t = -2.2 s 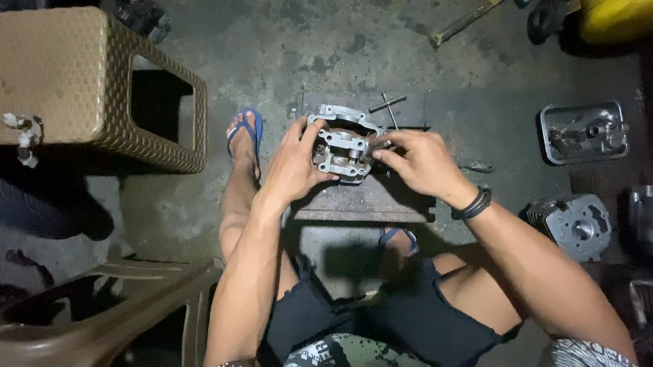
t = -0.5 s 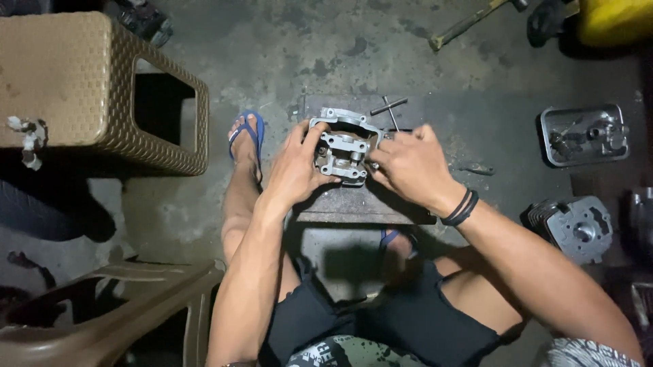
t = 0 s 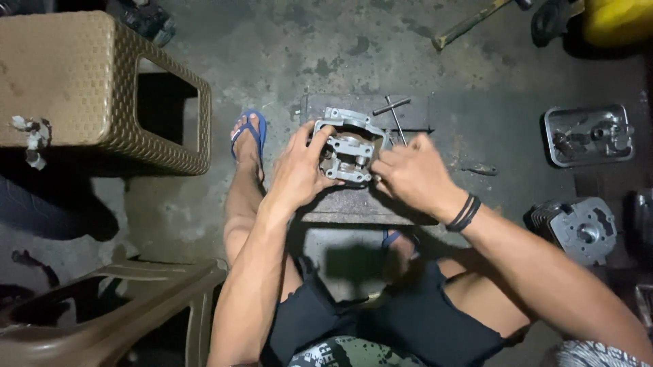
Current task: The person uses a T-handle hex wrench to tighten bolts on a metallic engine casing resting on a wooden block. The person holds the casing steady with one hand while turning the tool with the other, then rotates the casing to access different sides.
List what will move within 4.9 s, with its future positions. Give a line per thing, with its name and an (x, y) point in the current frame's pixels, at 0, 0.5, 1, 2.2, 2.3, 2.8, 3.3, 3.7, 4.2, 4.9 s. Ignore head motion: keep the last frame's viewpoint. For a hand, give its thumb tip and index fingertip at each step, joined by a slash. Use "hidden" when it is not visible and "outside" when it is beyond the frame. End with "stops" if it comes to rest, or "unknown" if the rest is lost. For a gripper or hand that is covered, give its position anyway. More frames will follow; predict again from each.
dark T-handle hex wrench: (377, 177) (379, 174) (382, 165) (381, 161) (384, 160) (379, 164) (380, 166) (386, 160) stops
right hand: (379, 178)/(384, 171) (378, 183)/(384, 172) (380, 177)/(386, 169) (380, 172)/(384, 166) (388, 173)/(391, 164) (382, 171)/(387, 166) (385, 176)/(388, 166) (388, 166)/(394, 160) stops

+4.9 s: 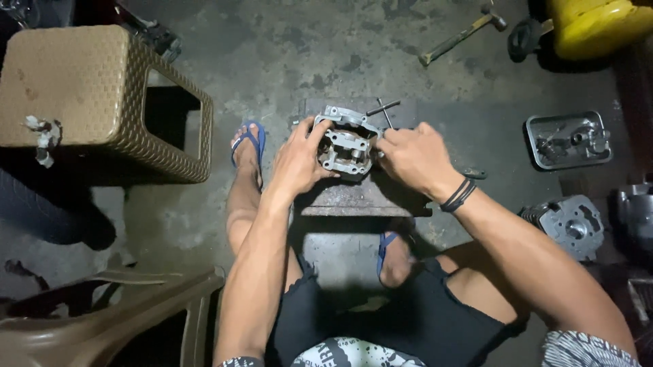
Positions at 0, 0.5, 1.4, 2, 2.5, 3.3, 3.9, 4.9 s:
dark T-handle hex wrench: (380, 154) (380, 154) (375, 155) (368, 167) (369, 161) (371, 155) (371, 159) (366, 166)
right hand: (382, 158)/(384, 150) (384, 157)/(383, 151) (384, 156)/(383, 153) (370, 167)/(372, 164) (375, 163)/(375, 161) (379, 157)/(377, 151) (379, 157)/(377, 156) (372, 165)/(372, 161)

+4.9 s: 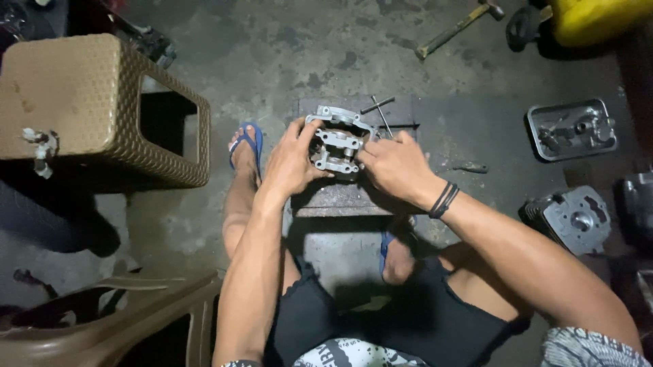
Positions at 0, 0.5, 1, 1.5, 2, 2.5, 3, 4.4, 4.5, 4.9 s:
dark T-handle hex wrench: (361, 166) (363, 162) (366, 158) (366, 166) (369, 161) (372, 154) (375, 151) (385, 144) (403, 136) (403, 148)
right hand: (368, 165)/(367, 161) (370, 163)/(371, 160) (373, 159)/(372, 157) (375, 163)/(369, 160) (376, 160)/(377, 161) (378, 160)/(378, 156) (379, 158)/(380, 151) (379, 152)/(379, 148) (397, 142)/(395, 131) (399, 157)/(395, 143)

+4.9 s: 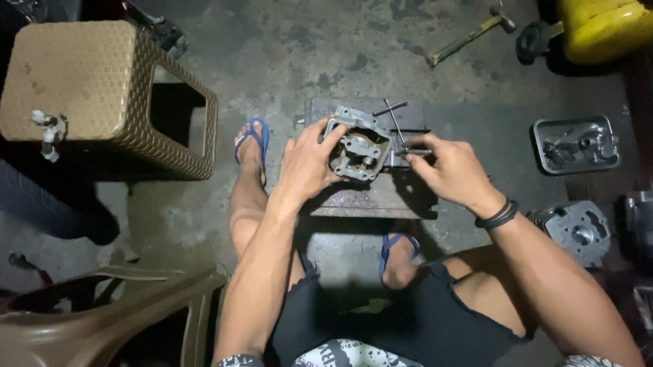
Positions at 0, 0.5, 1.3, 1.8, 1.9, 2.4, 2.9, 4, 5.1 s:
dark T-handle hex wrench: (416, 152) (391, 147) (386, 149) hidden hidden hidden hidden hidden hidden
right hand: (412, 160)/(408, 147) (398, 152)/(395, 144) (386, 156)/(394, 157) (393, 152)/(398, 156) (391, 158)/(395, 160) (391, 151)/(399, 151) (385, 155)/(395, 152) (378, 163)/(388, 165) (385, 157)/(391, 156)

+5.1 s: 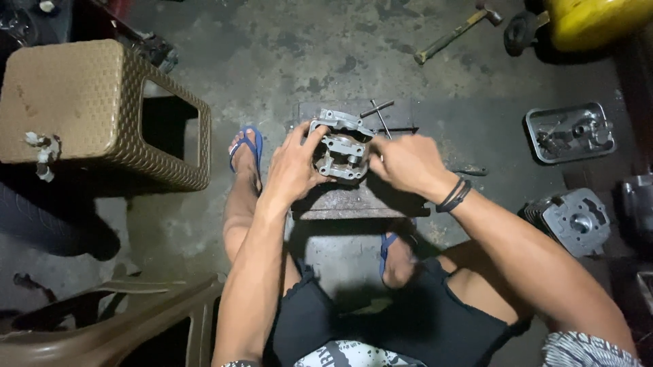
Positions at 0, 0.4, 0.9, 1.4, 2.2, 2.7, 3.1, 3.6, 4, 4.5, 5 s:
right hand: (372, 157)/(379, 156) (378, 152)/(382, 153) (375, 155)/(379, 152) (374, 155)/(379, 154) (366, 167)/(372, 164) (367, 164)/(370, 161) (368, 166)/(369, 167) (371, 166)/(367, 169) (368, 168)/(369, 169) (369, 164)/(370, 163) (368, 170)/(366, 169)

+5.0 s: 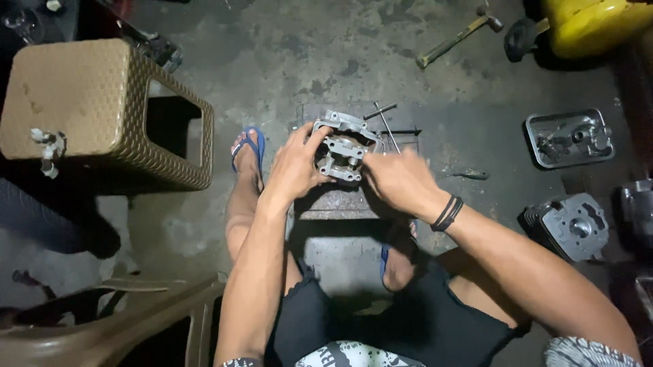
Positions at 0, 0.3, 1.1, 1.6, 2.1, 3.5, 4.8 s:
dark T-handle hex wrench: hidden (388, 140) (384, 143) hidden hidden hidden (379, 164)
right hand: (372, 171)/(369, 171) (395, 146)/(397, 142) (392, 150)/(393, 149) (391, 151)/(391, 145) (385, 156)/(383, 147) (388, 156)/(393, 157) (375, 171)/(385, 170)

